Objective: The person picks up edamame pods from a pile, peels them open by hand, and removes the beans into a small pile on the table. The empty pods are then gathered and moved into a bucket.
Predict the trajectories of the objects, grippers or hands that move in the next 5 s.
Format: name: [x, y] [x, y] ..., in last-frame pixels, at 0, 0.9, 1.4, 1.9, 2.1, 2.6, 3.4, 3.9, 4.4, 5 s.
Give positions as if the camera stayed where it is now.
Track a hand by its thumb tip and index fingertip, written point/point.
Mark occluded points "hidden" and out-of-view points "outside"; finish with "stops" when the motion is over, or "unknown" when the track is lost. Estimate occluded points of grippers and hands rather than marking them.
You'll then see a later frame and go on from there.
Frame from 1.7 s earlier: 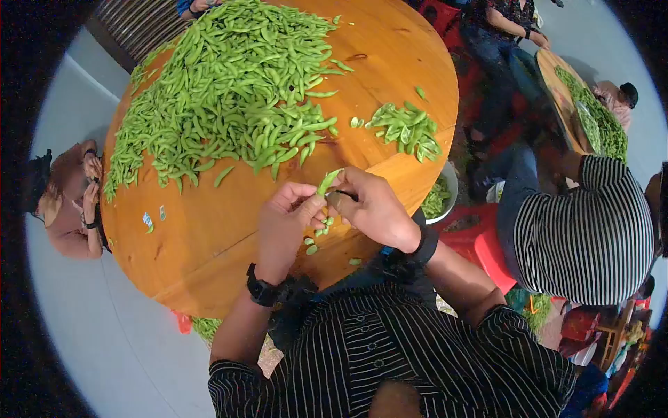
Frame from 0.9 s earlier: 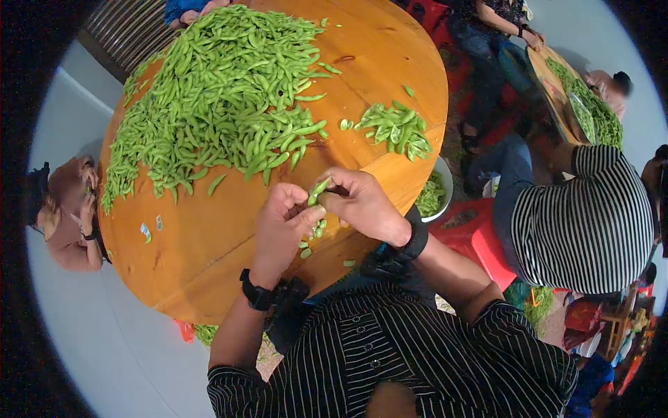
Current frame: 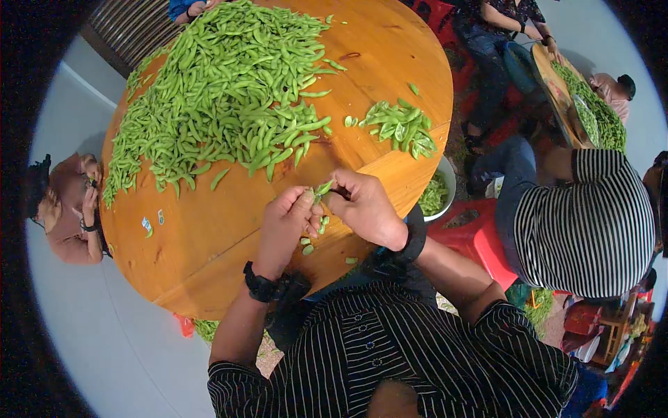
green edamame pod: [323, 190] [397, 113] hidden hidden hidden hidden hidden hidden hidden hidden
green edamame pod: hidden hidden [305, 157] [319, 188] [320, 191] [323, 200] [317, 190] [319, 191] [316, 192] [309, 203]
small black-handled blade: [338, 191] [338, 181] [338, 176] [334, 185] [333, 189] [336, 193] [342, 183] [339, 184] [335, 185] [321, 202]
left hand: [310, 195]/[316, 198] [300, 213]/[303, 203] [302, 167]/[294, 162] [320, 195]/[315, 191] [320, 197]/[313, 195] [316, 202]/[313, 199] [316, 197]/[315, 192] [315, 198]/[312, 194] [313, 195]/[314, 196] [302, 199]/[295, 203]
right hand: [330, 197]/[328, 199] [406, 122]/[409, 114] [342, 180]/[337, 173] [332, 190]/[329, 183] [333, 191]/[330, 184] [330, 198]/[327, 194] [329, 187]/[327, 186] [328, 191]/[324, 193] [325, 192]/[322, 195] [315, 208]/[319, 208]

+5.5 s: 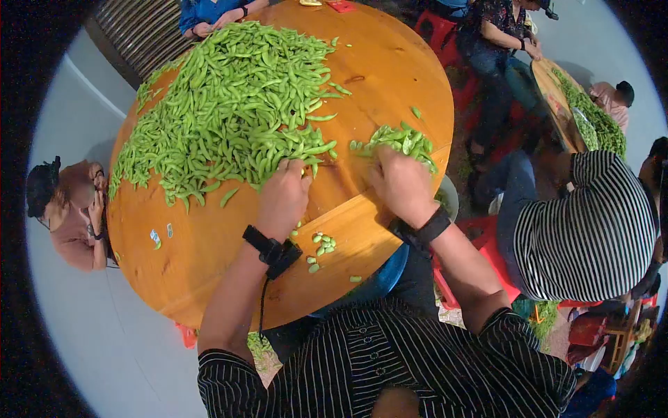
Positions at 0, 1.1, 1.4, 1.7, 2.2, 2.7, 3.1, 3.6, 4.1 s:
green edamame pod: hidden [319, 192] [330, 210] [332, 214] [330, 222] [328, 220] [328, 220] [343, 204] [365, 169]
small black-handled blade: hidden [351, 201] [349, 210] [346, 214] [349, 214] [347, 214] [344, 216] [360, 197] [360, 190]
left hand: [306, 177]/[303, 168] [317, 202]/[317, 198] [324, 219]/[323, 217] [327, 224]/[323, 222] [322, 227]/[322, 228] [329, 229]/[324, 231] [325, 221]/[327, 237] [312, 228]/[311, 220] [289, 189]/[286, 179]
right hand: [374, 169]/[382, 164] [350, 205]/[344, 196] [341, 215]/[339, 210] [340, 217]/[340, 212] [339, 224]/[330, 222] [336, 222]/[328, 221] [333, 223]/[330, 221] [356, 200]/[351, 194] [370, 194]/[365, 186]

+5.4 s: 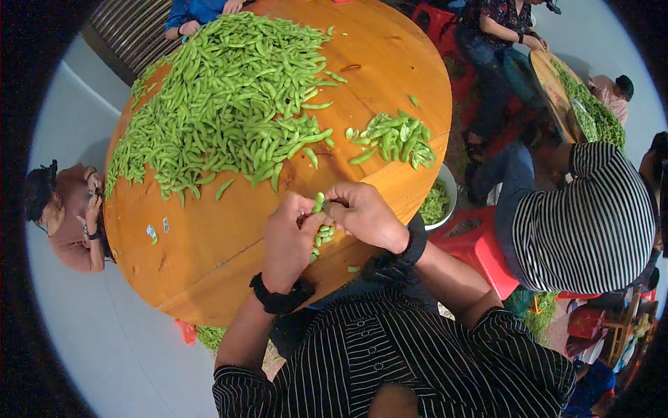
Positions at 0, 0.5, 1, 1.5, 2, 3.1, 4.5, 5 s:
small black-handled blade: [337, 202] [334, 200] [335, 199] [332, 203] [318, 206] [323, 207] [335, 208] [332, 207]
left hand: [320, 216]/[313, 211] [314, 213]/[309, 209] [315, 213]/[311, 209] [307, 205]/[311, 206] [297, 197]/[303, 202] [306, 203]/[309, 200] [302, 205]/[307, 210] [314, 218]/[310, 216]

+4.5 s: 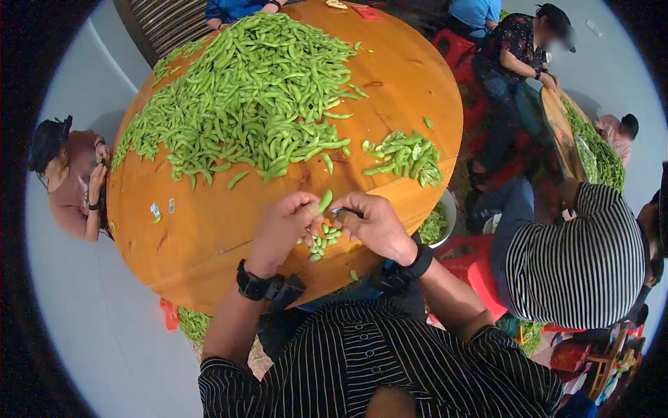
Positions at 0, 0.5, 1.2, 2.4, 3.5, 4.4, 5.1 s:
green edamame pod: [325, 202] [333, 206] [334, 212] [328, 208] [329, 216] [413, 151] hidden
left hand: [318, 203]/[320, 210] [327, 218]/[322, 216] [331, 225]/[326, 222] [322, 202]/[323, 210] [329, 229]/[323, 207] [299, 200]/[298, 187] [301, 191]/[295, 185]
right hand: [340, 215]/[336, 213] [339, 217]/[335, 219] [340, 214]/[335, 219] [338, 219]/[342, 217] [336, 207]/[336, 205] [415, 167]/[414, 154] [333, 214]/[330, 210]

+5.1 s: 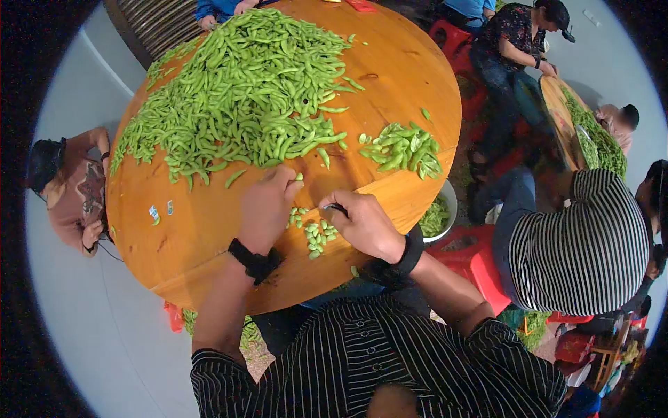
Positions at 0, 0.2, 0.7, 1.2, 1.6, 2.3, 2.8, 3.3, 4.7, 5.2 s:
green edamame pod: [299, 179] [291, 182] [323, 200] [328, 198] [333, 203] [331, 206] [322, 210] [323, 211] [324, 217] [315, 213]
left hand: [298, 187]/[291, 181] [284, 184]/[283, 180] [310, 202]/[311, 197] [324, 211]/[323, 206] [327, 218]/[324, 211] [328, 216]/[321, 208] [313, 201]/[318, 212] [322, 200]/[313, 209] [320, 204]/[328, 226] [324, 217]/[326, 219]
right hand: [330, 210]/[327, 205] [334, 209]/[332, 205] [332, 208]/[326, 207] [338, 208]/[333, 209] [339, 205]/[337, 203] [339, 213]/[334, 214] [333, 213]/[331, 217] [334, 215]/[337, 214] [330, 216]/[332, 210] [330, 213]/[328, 210]

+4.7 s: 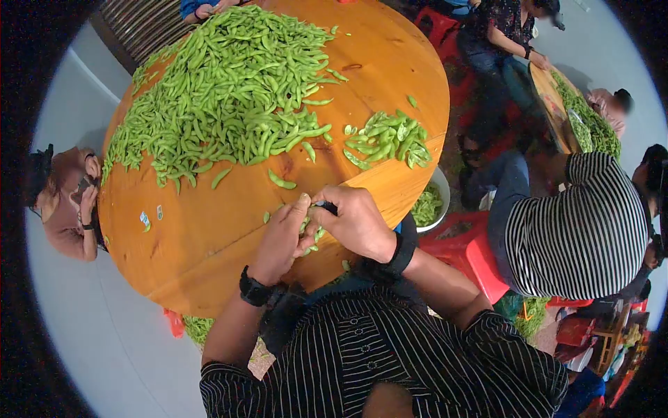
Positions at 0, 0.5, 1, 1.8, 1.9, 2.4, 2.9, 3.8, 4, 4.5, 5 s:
green edamame pod: [310, 212] [301, 208] [313, 205] [342, 177] [357, 160] [358, 161] hidden hidden hidden hidden hidden
green edamame pod: [281, 181] [281, 181] [281, 181] [281, 181] [281, 181] [288, 185] [311, 192] [314, 199] stops
small black-handled blade: [325, 206] [328, 201] [329, 201] [359, 173] [376, 159] [350, 192] [344, 193] [329, 202] [330, 201] [327, 198] [332, 194]
left hand: [305, 199]/[315, 221] [311, 212]/[313, 214] [312, 216]/[315, 213] [294, 223]/[303, 215] [294, 229]/[306, 216] [282, 201]/[278, 195] [306, 206]/[304, 198] [313, 214]/[310, 205] [315, 215]/[312, 209] [316, 216]/[308, 211] [318, 209]/[316, 203]
right hand: [317, 210]/[318, 204] [316, 208]/[315, 205] [319, 205]/[317, 200] [353, 177]/[352, 169] [369, 163]/[371, 154] [346, 197]/[341, 190] [340, 198]/[336, 199] [325, 210]/[319, 206] [326, 211]/[320, 207] [323, 204]/[323, 198] [322, 202]/[320, 207]

